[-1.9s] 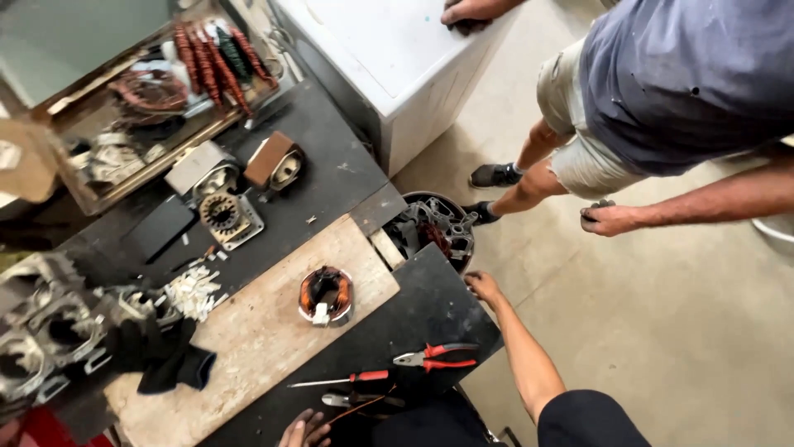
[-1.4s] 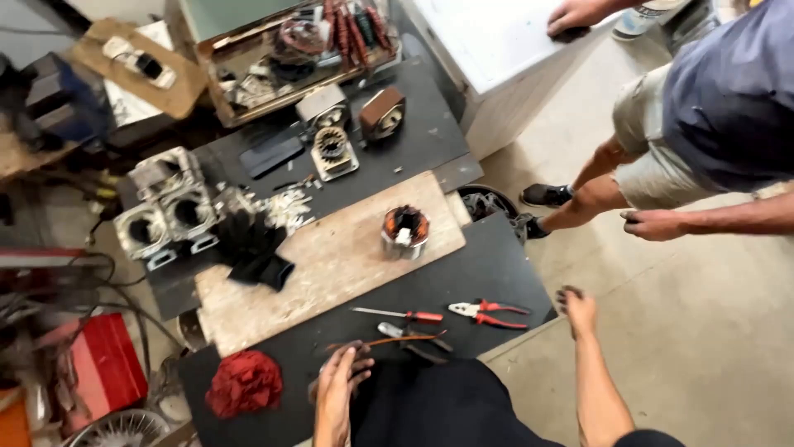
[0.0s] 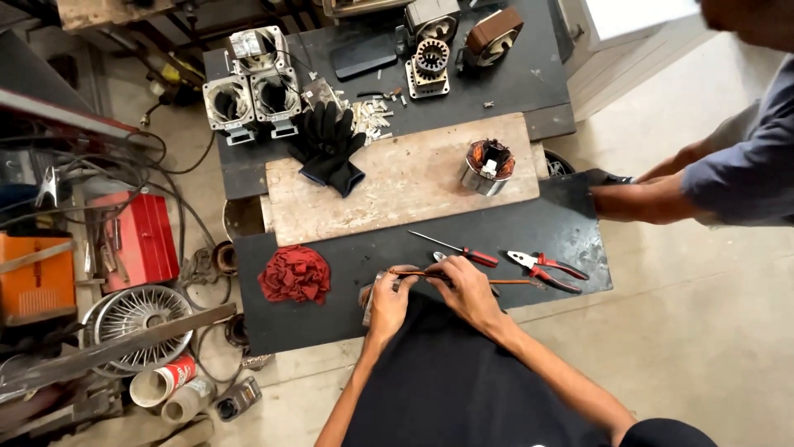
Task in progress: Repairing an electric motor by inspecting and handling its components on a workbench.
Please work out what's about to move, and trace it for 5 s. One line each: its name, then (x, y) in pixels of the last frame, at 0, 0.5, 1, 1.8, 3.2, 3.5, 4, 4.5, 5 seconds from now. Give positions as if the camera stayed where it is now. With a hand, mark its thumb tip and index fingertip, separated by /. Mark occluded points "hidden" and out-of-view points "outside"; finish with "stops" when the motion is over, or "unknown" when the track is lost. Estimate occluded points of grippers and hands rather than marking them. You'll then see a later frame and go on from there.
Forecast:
copper wire strand: (478, 279) (491, 278) (496, 287) (492, 307) (493, 296) (488, 292) (479, 303) (470, 314) (433, 255)
left hand: (416, 275)/(418, 269) (419, 274)/(412, 263) (418, 291)/(424, 288) (422, 291)/(422, 290) (420, 286)/(421, 282) (416, 278)/(415, 277) (413, 280)/(416, 282) (417, 286)/(416, 287) (402, 257)/(394, 250)
right hand: (426, 280)/(426, 270) (425, 275)/(425, 268) (432, 295)/(436, 289) (431, 298)/(429, 291) (431, 284)/(443, 295) (426, 283)/(427, 279) (422, 281)/(431, 288) (423, 292)/(426, 302) (423, 101)/(432, 68)

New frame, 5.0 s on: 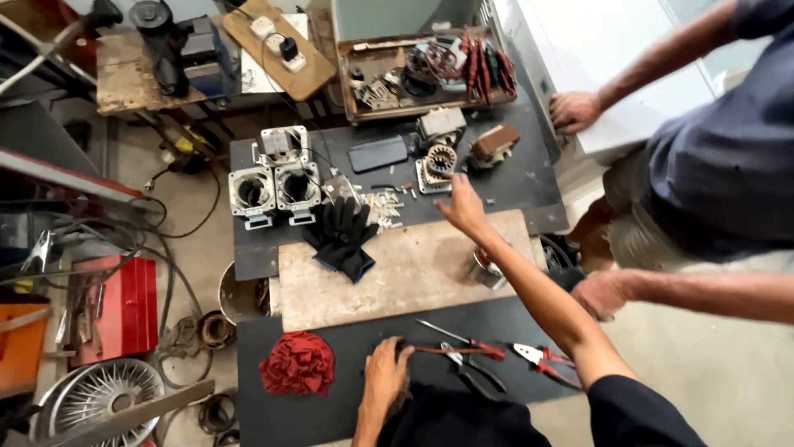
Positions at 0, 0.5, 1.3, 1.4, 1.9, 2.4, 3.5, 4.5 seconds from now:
beige square stator core: (439, 165) (440, 173) (440, 171) (442, 172) (418, 246) (439, 259) (462, 319) (438, 366)
grey square stator core: hidden hidden hidden hidden (412, 253) (442, 270) (449, 323) (424, 367)
round slotted stator ring: (440, 159) (442, 169) (442, 167) (445, 167) (426, 238) (436, 252) (474, 320) (449, 361)
left hand: (411, 349)/(401, 339) (382, 346)/(367, 336) (350, 361)/(343, 359) (342, 363)/(336, 358) (334, 369)/(326, 361) (338, 392)/(333, 384) (358, 386)/(354, 375) (427, 350)/(424, 333)
right hand: (435, 201)/(443, 174) (432, 190)/(441, 178) (441, 187)/(443, 185) (435, 195)/(443, 187) (426, 234)/(429, 241) (475, 260)/(448, 262) (451, 328)/(451, 323) (442, 415)/(443, 339)

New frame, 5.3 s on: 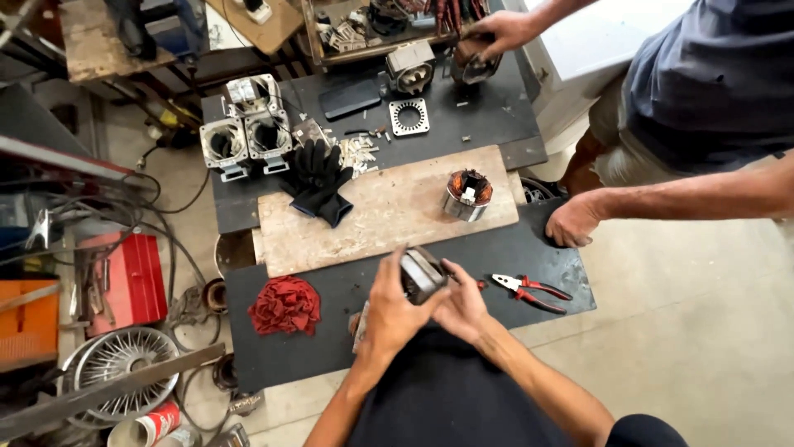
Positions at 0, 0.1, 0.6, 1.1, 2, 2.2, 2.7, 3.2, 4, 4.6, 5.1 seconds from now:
beige square stator core: (423, 273) (429, 276) (428, 287) (432, 285) (445, 278) (450, 282) (455, 277) (459, 274) (463, 280) (400, 230) (404, 229)
grey square stator core: (416, 282) (421, 283) (377, 270) (420, 286) (349, 289) (359, 283) (367, 282) (371, 273) (378, 221) (382, 227) (384, 227)
round slotted stator ring: (431, 266) hidden hidden hidden hidden hidden hidden hidden hidden hidden (416, 228)
left hand: (450, 295)/(403, 243) (457, 296)/(413, 241) (418, 290)/(368, 244) (446, 309)/(423, 251) (361, 292)/(361, 272) (373, 274)/(348, 285) (375, 289)/(373, 278) (383, 276)/(380, 268) (392, 227)/(376, 213) (384, 230)/(377, 220) (392, 230)/(377, 220)
right hand: (446, 255)/(418, 259) (444, 254)/(413, 262) (443, 262)/(414, 257) (442, 259)/(415, 267) (455, 271)/(429, 260) (456, 284)/(433, 267) (459, 282)/(446, 264) (452, 280)/(453, 264) (452, 276)/(470, 265) (383, 217)/(405, 222) (405, 225)/(411, 214)

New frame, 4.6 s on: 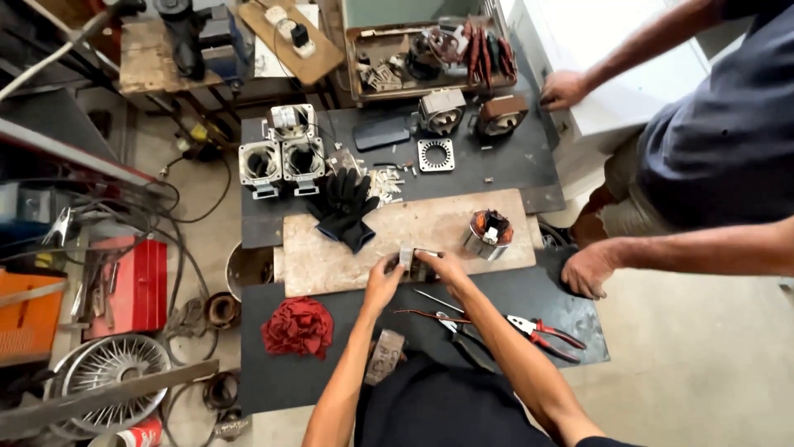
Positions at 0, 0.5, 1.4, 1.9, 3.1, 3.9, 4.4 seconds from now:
beige square stator core: (422, 263) (422, 262) (416, 258) (414, 261) (407, 257) stops
grey square stator core: (404, 258) (405, 259) (400, 257) (386, 260) stops
left hand: (406, 262)/(399, 251) (413, 263)/(397, 251) (403, 264)/(391, 252) (375, 271)/(371, 259) (394, 265)/(385, 261) (410, 279)/(399, 263) (416, 285)/(409, 272)
right hand: (408, 249)/(426, 255) (425, 258)/(430, 248) (416, 271)/(423, 261) (434, 271)/(439, 265) (414, 278)/(410, 246) (420, 270)/(411, 255) (426, 286)/(413, 263)

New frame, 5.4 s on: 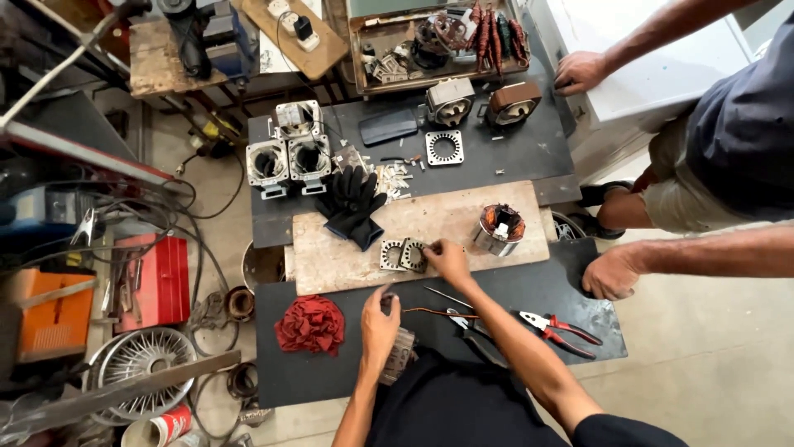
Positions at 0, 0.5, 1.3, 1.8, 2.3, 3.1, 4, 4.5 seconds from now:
beige square stator core: (414, 256) (414, 254) (427, 293) (451, 271) (441, 258) (384, 253) (466, 151) (479, 136)
grey square stator core: (392, 256) (392, 256) (392, 256) (392, 256) (392, 256) (386, 258) (463, 158) (477, 144)
left hand: (393, 297)/(389, 285) (425, 275)/(417, 235) (429, 274)/(423, 283) (382, 299)/(380, 292) (368, 316)/(365, 307) (340, 328)/(339, 320) (326, 329)/(326, 332) (331, 323)/(329, 322)
right hand: (421, 250)/(430, 249) (491, 303)/(506, 323) (461, 265)/(430, 287) (436, 288)/(457, 262) (447, 278)/(434, 235) (390, 270)/(383, 232) (455, 159)/(474, 147) (470, 151)/(495, 133)

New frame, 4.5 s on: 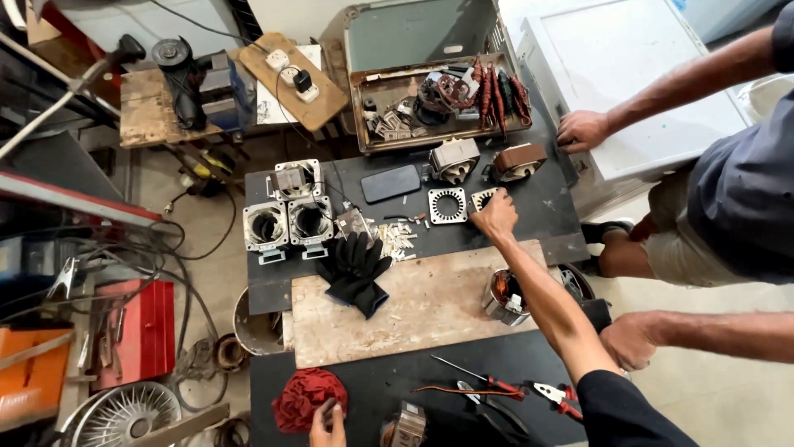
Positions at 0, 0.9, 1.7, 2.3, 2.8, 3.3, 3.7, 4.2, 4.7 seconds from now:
copper wire strand: (466, 391) (466, 391) (466, 391) (456, 391) (438, 392) (432, 399) (428, 404) (464, 412) (486, 424)
beige square stator core: (486, 201) (445, 197) (464, 190) stops
grey square stator core: (484, 207) (446, 206) (461, 198) (468, 200) stops
white square stator lamination: (447, 206) (443, 209) (459, 203) (466, 206) stops
left hand: (336, 402)/(333, 399) (341, 401)/(337, 399) (341, 403)/(336, 401) (368, 428)/(369, 416) (441, 417)/(438, 399) (433, 417)/(428, 414) (428, 417)/(418, 392) (468, 432)/(458, 416) (479, 410)/(474, 403)
right hand: (477, 215)/(501, 195) (426, 214)/(473, 207) (448, 215)/(485, 195) (465, 412)/(461, 401) (438, 410)/(442, 401) (442, 434)/(446, 431) (437, 415)/(448, 430) outside/(484, 444) outside

